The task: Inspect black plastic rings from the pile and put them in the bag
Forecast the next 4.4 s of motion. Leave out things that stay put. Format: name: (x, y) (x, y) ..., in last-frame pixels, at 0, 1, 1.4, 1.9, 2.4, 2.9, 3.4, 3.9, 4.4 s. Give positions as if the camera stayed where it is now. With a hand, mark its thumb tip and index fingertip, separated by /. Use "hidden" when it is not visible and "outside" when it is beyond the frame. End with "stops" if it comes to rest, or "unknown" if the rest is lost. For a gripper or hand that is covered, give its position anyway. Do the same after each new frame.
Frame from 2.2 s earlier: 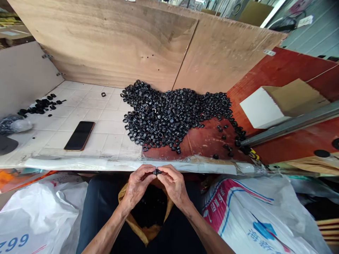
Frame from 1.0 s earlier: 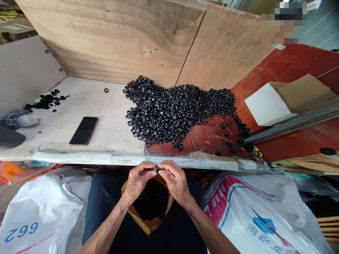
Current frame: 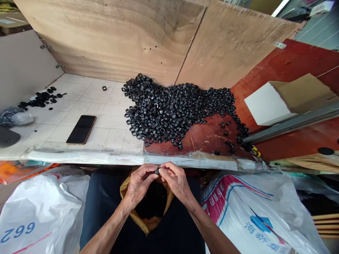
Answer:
black plastic ring: hidden hidden hidden hidden (146, 143) (151, 146) (151, 147) stops
left hand: (157, 176)/(157, 170) (158, 176)/(157, 171) (157, 177)/(157, 171) (157, 180)/(158, 176) (145, 147)/(143, 144) (152, 148)/(153, 144) (150, 149)/(151, 145) stops
right hand: (160, 171)/(159, 171) (163, 171)/(161, 177) (161, 176)/(161, 177) (159, 178)/(158, 179) (180, 148)/(180, 146) (164, 146)/(162, 146) (154, 149)/(153, 146) (154, 146)/(153, 151) (153, 147)/(154, 156)

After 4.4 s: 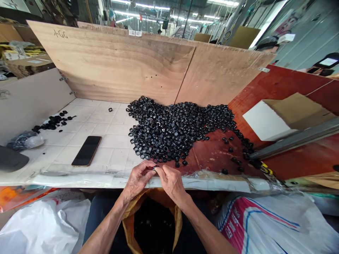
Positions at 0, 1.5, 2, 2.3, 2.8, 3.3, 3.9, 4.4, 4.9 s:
black plastic ring: (154, 169) (156, 169) (158, 185) (156, 191) (157, 194) hidden hidden hidden hidden
black plastic ring: hidden hidden hidden hidden hidden hidden (155, 167) (161, 167) (161, 164)
left hand: (155, 171)/(156, 167) (156, 173)/(157, 169) (157, 189)/(159, 184) (156, 196)/(156, 188) (156, 199)/(157, 192) (158, 190)/(157, 185) (157, 168)/(160, 168) (160, 170)/(160, 167) (160, 168)/(160, 164)
right hand: (158, 168)/(160, 177) (160, 170)/(160, 176) (161, 187)/(158, 184) (160, 193)/(157, 192) (160, 197)/(158, 197) (176, 180)/(176, 181) (166, 169)/(166, 163) (165, 168)/(165, 164) (165, 166)/(164, 163)

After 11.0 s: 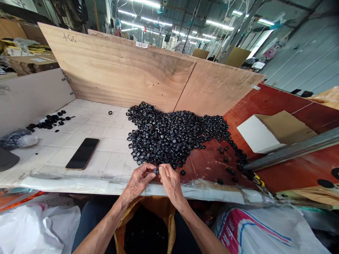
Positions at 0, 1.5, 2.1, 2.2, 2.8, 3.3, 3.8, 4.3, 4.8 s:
black plastic ring: (156, 171) (156, 203) hidden hidden hidden hidden hidden hidden hidden
left hand: (156, 174)/(157, 171) (158, 208)/(160, 203) (156, 172)/(160, 170) (157, 169)/(161, 168) (161, 172)/(161, 168) stops
right hand: (160, 168)/(158, 172) (159, 205)/(158, 206) (167, 171)/(163, 165) (166, 170)/(162, 165) (164, 174)/(163, 167) (164, 173)/(162, 170) (164, 172)/(162, 170) (162, 175)/(161, 177) (162, 175)/(162, 175)

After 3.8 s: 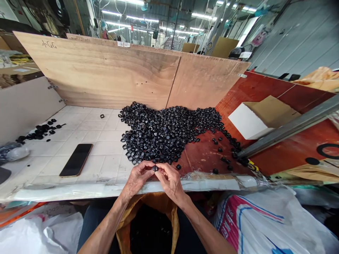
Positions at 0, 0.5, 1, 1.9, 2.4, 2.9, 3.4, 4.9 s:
black plastic ring: (155, 168) (154, 168) (154, 167) (146, 185) (146, 185) hidden hidden hidden
black plastic ring: (179, 167) (179, 167) (179, 167) (178, 168) (160, 170) (152, 172) (148, 170) (146, 169)
left hand: (154, 171)/(154, 167) (154, 171)/(154, 167) (153, 170)/(153, 166) (139, 165)/(140, 161) (146, 171)/(149, 167) stops
right hand: (157, 169)/(155, 167) (155, 172)/(155, 174) (156, 172)/(155, 172) (177, 169)/(175, 164) (158, 172)/(157, 169) (153, 176)/(151, 169) (151, 173)/(150, 168) (150, 172)/(148, 173)

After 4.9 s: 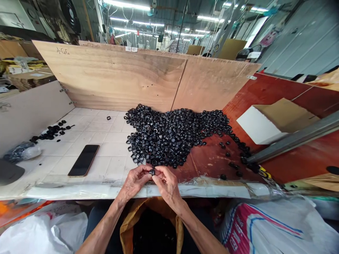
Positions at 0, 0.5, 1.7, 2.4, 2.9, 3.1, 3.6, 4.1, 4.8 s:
black plastic ring: (152, 171) (153, 194) hidden hidden hidden hidden hidden hidden hidden
black plastic ring: hidden hidden (154, 173) (158, 173) (157, 173) (157, 175) (155, 174) (154, 173) (156, 185)
left hand: (152, 174)/(153, 171) (151, 195)/(158, 193) (155, 177)/(157, 171) (157, 179)/(157, 172) (156, 178)/(157, 173) (156, 178)/(157, 175) (156, 177)/(155, 172) (155, 175)/(154, 171) (157, 190)/(154, 184)
right hand: (156, 175)/(154, 175) (155, 188)/(160, 196) (167, 173)/(165, 170) (161, 175)/(161, 171) (158, 176)/(158, 174) (158, 174)/(158, 178) (160, 173)/(157, 177) (156, 177)/(156, 179) (161, 188)/(159, 189)

